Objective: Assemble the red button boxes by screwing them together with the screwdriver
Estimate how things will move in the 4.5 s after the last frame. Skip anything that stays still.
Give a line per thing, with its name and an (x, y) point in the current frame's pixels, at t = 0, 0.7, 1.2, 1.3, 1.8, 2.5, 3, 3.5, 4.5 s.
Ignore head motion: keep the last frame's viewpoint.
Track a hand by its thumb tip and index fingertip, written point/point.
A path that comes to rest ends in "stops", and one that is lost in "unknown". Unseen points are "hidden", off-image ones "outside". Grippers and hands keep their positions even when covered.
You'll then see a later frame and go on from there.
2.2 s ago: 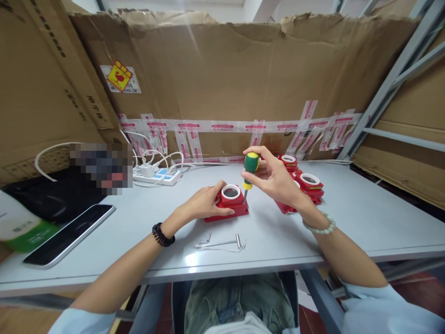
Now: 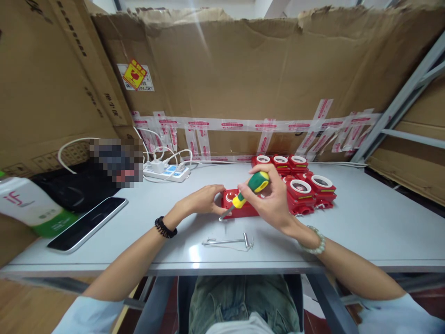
green and yellow screwdriver: (248, 190) (259, 171) (259, 172) (258, 172) (238, 166) (234, 164) (232, 165) (237, 167) (237, 166)
red button box: (236, 205) (251, 205) stops
left hand: (231, 214)/(227, 200) (241, 221)/(237, 200) stops
right hand: (240, 187)/(250, 175) (258, 161)/(269, 157) (255, 164)/(266, 159) (255, 164)/(264, 159) (231, 158)/(234, 148) (229, 164)/(223, 146) (227, 164)/(224, 148) (230, 158)/(232, 151) (232, 164)/(228, 150)

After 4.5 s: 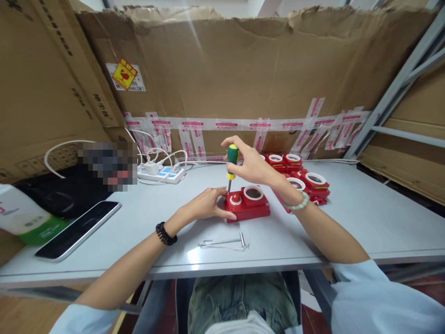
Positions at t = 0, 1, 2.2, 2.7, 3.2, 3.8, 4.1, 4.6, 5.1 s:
green and yellow screwdriver: (232, 166) (236, 167) (225, 178) (204, 209) (216, 192) (236, 173) (236, 173) (234, 175) (233, 176)
small metal screw: (206, 240) (206, 240) (206, 240) (204, 241) (210, 228) hidden hidden hidden hidden
right hand: (226, 164)/(221, 150) (228, 155)/(234, 154) (214, 167)/(226, 166) (192, 207)/(201, 198) (203, 188)/(216, 182) (226, 161)/(240, 162) (226, 162)/(238, 162) (225, 165)/(237, 165) (224, 168)/(236, 166)

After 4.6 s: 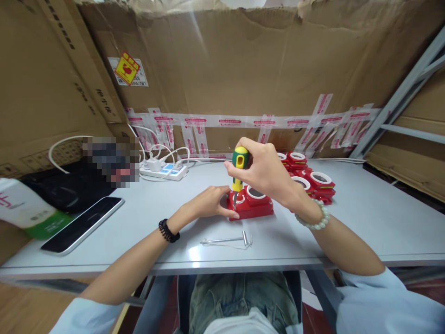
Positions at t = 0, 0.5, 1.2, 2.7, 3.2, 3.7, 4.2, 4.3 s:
right hand: (229, 163)/(242, 163) (228, 165)/(241, 164) (227, 169)/(233, 166) (231, 161)/(243, 160) (221, 171)/(223, 164) (229, 170)/(233, 160) (228, 176)/(225, 161) (226, 173)/(232, 161)

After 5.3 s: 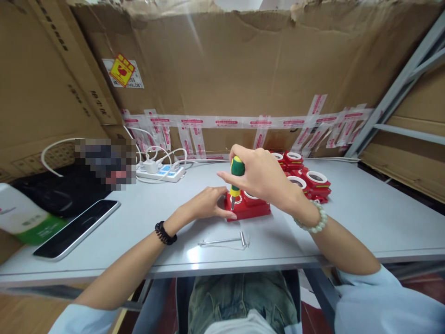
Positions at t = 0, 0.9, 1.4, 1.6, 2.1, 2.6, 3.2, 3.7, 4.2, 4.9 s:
green and yellow screwdriver: (236, 178) (237, 177) (235, 178) (237, 178) (236, 176) (233, 178) (230, 176) (227, 177) (269, 146) (265, 169)
red button box: (248, 207) (247, 205) (247, 206) (247, 205) (247, 205) (247, 206) (247, 206) (245, 205) (226, 200) (224, 200)
left hand: (235, 217)/(231, 199) (236, 217)/(230, 200) (236, 218)/(230, 200) (236, 217)/(229, 201) (236, 217)/(230, 200) (236, 217)/(230, 199) (236, 217)/(233, 198) (234, 215)/(232, 197) (212, 213)/(210, 196) (232, 207)/(234, 183)
right hand: (225, 172)/(232, 164) (224, 171)/(233, 164) (225, 176)/(227, 163) (223, 173)/(237, 170) (221, 166)/(239, 168) (223, 167)/(232, 163) (215, 163)/(227, 165) (218, 182)/(220, 169) (250, 142)/(260, 132) (259, 161)/(268, 154)

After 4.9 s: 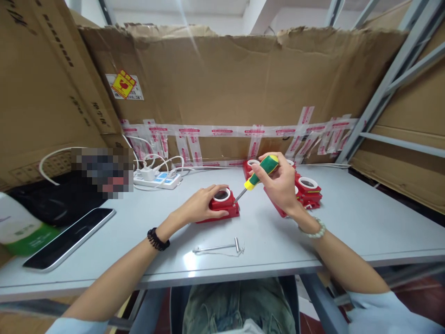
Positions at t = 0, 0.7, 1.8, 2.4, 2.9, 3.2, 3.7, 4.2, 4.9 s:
green and yellow screwdriver: (257, 175) (247, 197) (252, 194) (260, 181) (257, 182) (248, 178) (236, 173) (238, 176) (238, 172)
left hand: (228, 213)/(230, 189) (228, 213)/(230, 188) (228, 213)/(229, 189) (229, 213)/(230, 188) (229, 212)/(230, 189) (228, 213)/(229, 189) (228, 212)/(230, 189) (235, 198)/(238, 194) (239, 194)/(241, 198)
right hand: (251, 168)/(260, 161) (240, 200)/(238, 198) (242, 188)/(254, 192) (253, 174)/(260, 180) (251, 173)/(258, 179) (239, 170)/(247, 163) (226, 163)/(237, 168) (230, 171)/(231, 165) (232, 174)/(232, 152)

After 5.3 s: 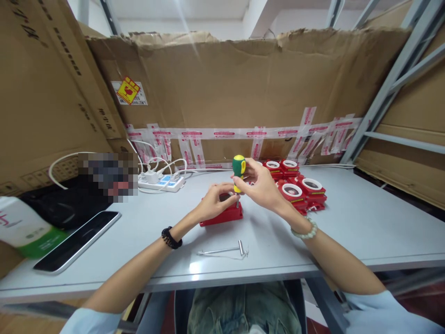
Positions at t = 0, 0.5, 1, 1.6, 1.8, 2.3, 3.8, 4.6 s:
left hand: (242, 197)/(242, 197) (244, 197)/(240, 202) (244, 198)/(239, 201) (242, 197)/(241, 199) (243, 196)/(238, 201) (238, 206)/(239, 208) (238, 202)/(241, 202) (241, 201)/(239, 199)
right hand: (233, 179)/(234, 167) (234, 182)/(236, 171) (233, 179)/(238, 177) (237, 180)/(237, 176) (235, 181)/(238, 179) (235, 177)/(240, 175) (234, 180)/(240, 172) (234, 181)/(238, 178)

